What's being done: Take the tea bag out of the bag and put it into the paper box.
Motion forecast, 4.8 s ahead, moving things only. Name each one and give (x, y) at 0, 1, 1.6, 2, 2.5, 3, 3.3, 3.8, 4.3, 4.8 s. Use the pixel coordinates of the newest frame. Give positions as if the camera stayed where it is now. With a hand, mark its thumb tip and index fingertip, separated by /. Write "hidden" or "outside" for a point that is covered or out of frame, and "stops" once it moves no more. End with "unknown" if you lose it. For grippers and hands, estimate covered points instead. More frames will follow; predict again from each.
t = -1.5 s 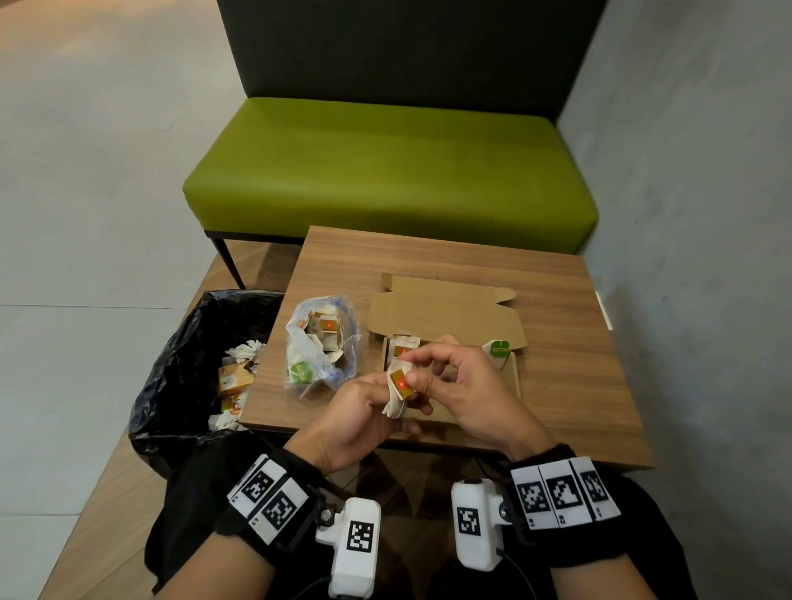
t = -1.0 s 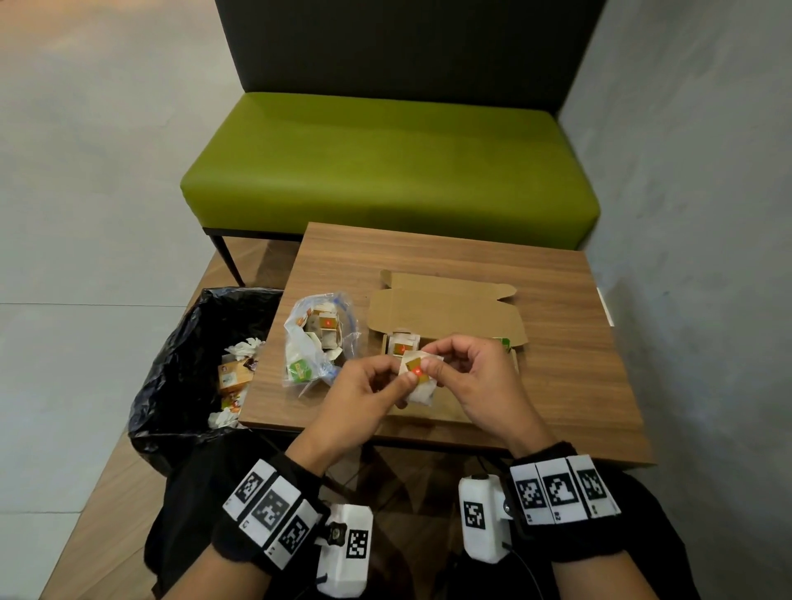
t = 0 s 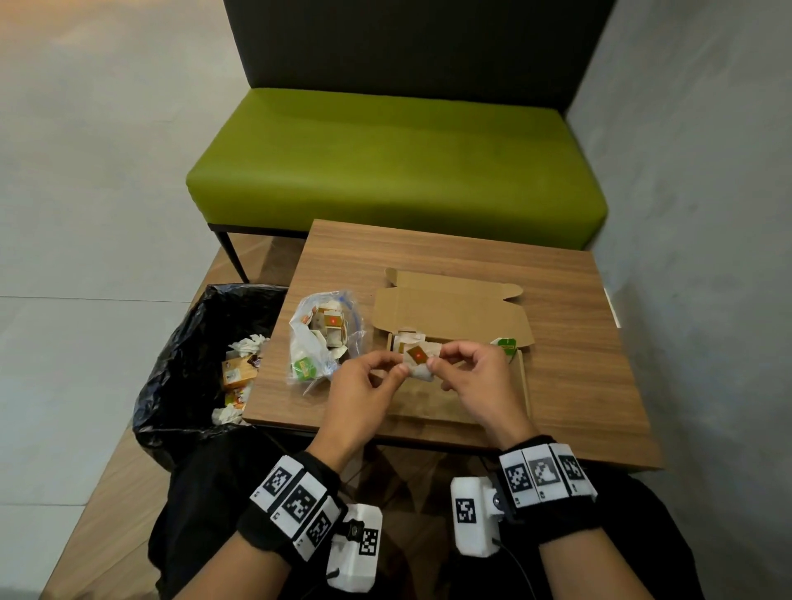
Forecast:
tea bag with orange tag: (418, 359) (404, 365) (397, 364) hidden hidden hidden hidden hidden (408, 351) (408, 351)
tea bag with orange tag: hidden hidden hidden hidden (327, 321) (369, 331) (396, 354) (417, 363) (403, 369) (401, 376)
left hand: (406, 364)/(411, 361) (395, 399)/(397, 387) (326, 344)/(316, 323) (314, 358)/(305, 325) (315, 359)/(306, 328) (352, 341)/(338, 322) (388, 343)/(392, 353) (407, 363)/(407, 354) (398, 394)/(394, 366) (378, 364)/(374, 356)
right hand: (427, 359)/(431, 355) (410, 364)/(417, 369) (398, 344)/(395, 352) (340, 339)/(339, 357) (329, 330)/(332, 344) (380, 345)/(379, 348) (405, 361)/(405, 357) (424, 358)/(424, 359) (406, 366)/(414, 367) (411, 355)/(424, 364)

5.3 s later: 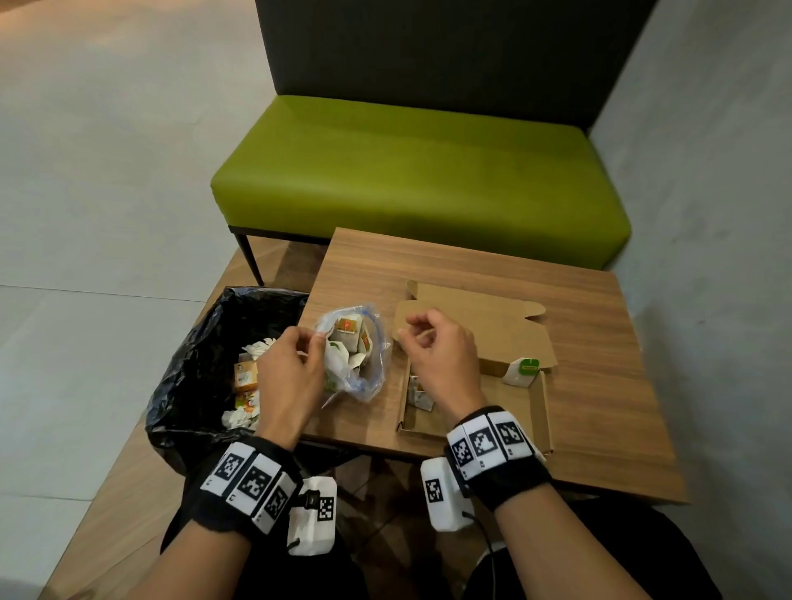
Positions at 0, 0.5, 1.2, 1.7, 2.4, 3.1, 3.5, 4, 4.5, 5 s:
clear plastic bag of tea bags: (351, 351) (328, 364) (325, 390) (341, 391) (347, 398) (340, 390) (344, 385) (334, 377) (338, 366) (350, 350)
tea bag with orange tag: hidden hidden hidden hidden hidden hidden (348, 363) (345, 364) (377, 350) (435, 374)
left hand: (320, 329)/(322, 339) (288, 333)/(302, 342) (295, 350)/(317, 353) (296, 343)/(313, 344) (343, 350)/(328, 375) (329, 334)/(332, 334) (327, 337)/(316, 368) (326, 340)/(327, 353) (322, 327)/(317, 346) (346, 323)/(333, 301)
right hand: (399, 328)/(404, 319) (346, 330)/(357, 346) (359, 338)/(361, 368) (366, 332)/(358, 352) (353, 369)/(368, 342) (353, 379)/(352, 384) (344, 379)/(361, 358) (338, 371)/(344, 365) (370, 353)/(374, 360) (430, 375)/(430, 375)

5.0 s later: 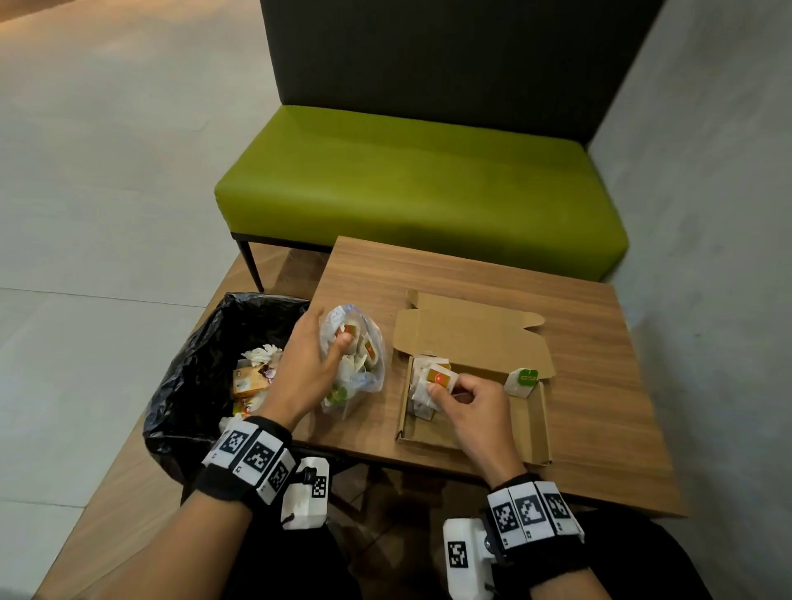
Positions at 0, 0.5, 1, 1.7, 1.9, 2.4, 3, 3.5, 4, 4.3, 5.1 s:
tea bag with orange tag: (436, 384) (436, 383) (430, 384) (429, 413) (423, 414) (424, 403) (421, 399) (421, 410) (419, 411) (420, 405) (421, 412)
left hand: (347, 331)/(335, 309) (400, 369)/(400, 351) (421, 390)/(426, 390) (414, 417)/(408, 400) (412, 422)/(407, 401) (412, 421)/(408, 402) (412, 423)/(407, 402) (412, 423)/(408, 403) (411, 422)/(407, 403) (412, 423)/(408, 403) (352, 354)/(337, 336)
right hand: (430, 384)/(430, 384) (431, 386)/(429, 377) (432, 403)/(436, 383) (431, 419)/(435, 422) (426, 418)/(431, 415) (419, 404)/(435, 409) (421, 409)/(418, 378) (421, 408)/(420, 375) (419, 424)/(431, 423) (419, 413)/(426, 408) (436, 371)/(435, 373)

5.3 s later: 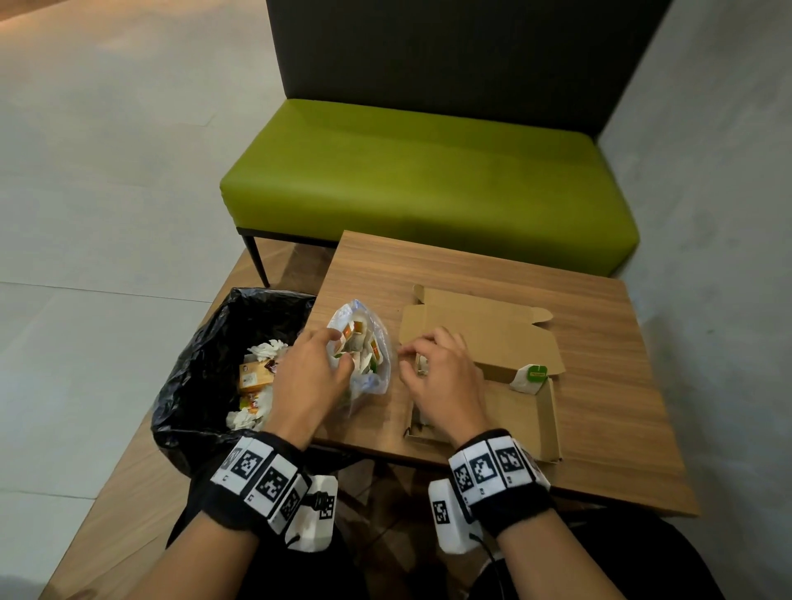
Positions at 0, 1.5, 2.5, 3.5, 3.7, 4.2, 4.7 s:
clear plastic bag of tea bags: (361, 349) (352, 358) (352, 358) (360, 364) (353, 365) (343, 360) (362, 359)
tea bag with orange tag: hidden (424, 373) (429, 416) stops
tea bag with orange tag: hidden hidden hidden hidden hidden (353, 341) (424, 344)
tea bag with orange tag: hidden hidden hidden hidden hidden (345, 355) (410, 364)
left hand: (348, 352)/(339, 332) (418, 377)/(423, 375) (425, 431)/(425, 423) (347, 356)/(335, 336) (347, 359)/(333, 336) (347, 368)/(332, 341) (383, 355)/(372, 324)
right hand: (400, 359)/(398, 353) (425, 367)/(425, 352) (434, 415)/(446, 417) (406, 356)/(409, 358) (356, 348)/(365, 350) (351, 350)/(353, 359) (425, 353)/(426, 367)

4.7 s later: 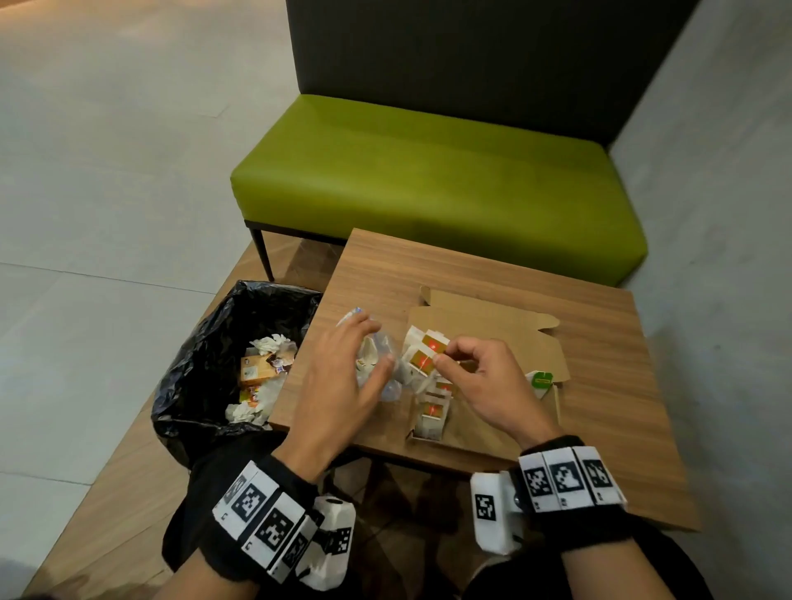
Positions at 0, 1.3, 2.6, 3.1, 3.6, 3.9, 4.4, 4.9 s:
tea bag with orange tag: (432, 345) (477, 387) (445, 395) hidden hidden hidden hidden hidden
tea bag with orange tag: (417, 365) (405, 367) (429, 413) (433, 414) (445, 413) (448, 414) (490, 375) (472, 375)
left hand: (391, 355)/(380, 323) (392, 354)/(402, 361) (417, 399)/(423, 404) (423, 400)/(426, 407) (434, 399)/(442, 400) (438, 403)/(448, 401) (433, 398)/(438, 390) (446, 431)/(448, 422)
right hand: (433, 355)/(432, 368) (482, 386)/(486, 385) (431, 421)/(444, 411) (458, 408)/(453, 408) (453, 402)/(454, 405) (450, 408)/(456, 402) (494, 379)/(495, 378) (474, 374)/(479, 382)

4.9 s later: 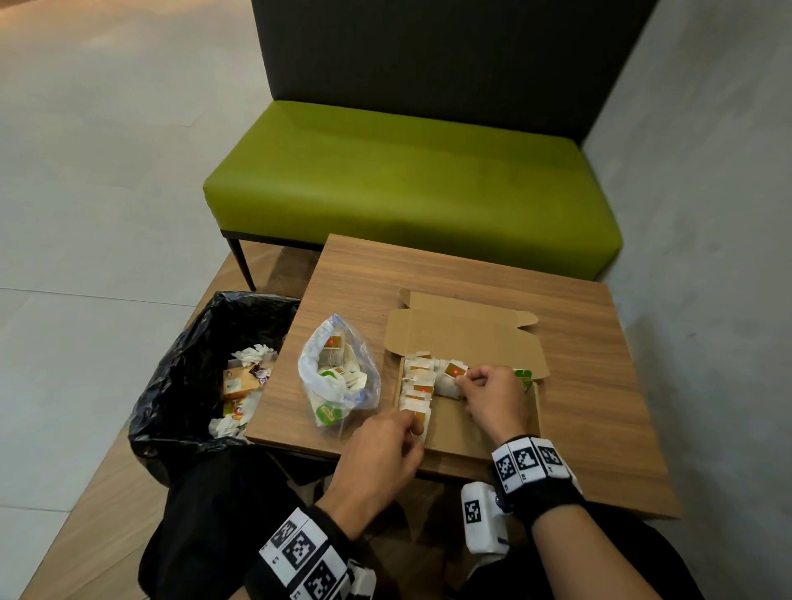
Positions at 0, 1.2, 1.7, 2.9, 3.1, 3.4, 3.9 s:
clear plastic bag of tea bags: (338, 370) (334, 379) (326, 382) (333, 375) (327, 373) stops
tea bag with orange tag: hidden (346, 395) (346, 396) (393, 345) (402, 357) (417, 366) (424, 383)
left hand: (426, 435)/(428, 426) (327, 384)/(325, 359) (323, 397)/(314, 353) (341, 381)/(330, 349) (397, 394)/(387, 354) (419, 391)/(421, 376) (422, 390)/(435, 377)
right hand: (455, 375)/(459, 383) (353, 369)/(367, 359) (334, 405)/(336, 386) (400, 352)/(402, 347) (410, 356)/(409, 360) (418, 366)/(414, 379) (433, 386)/(436, 384)

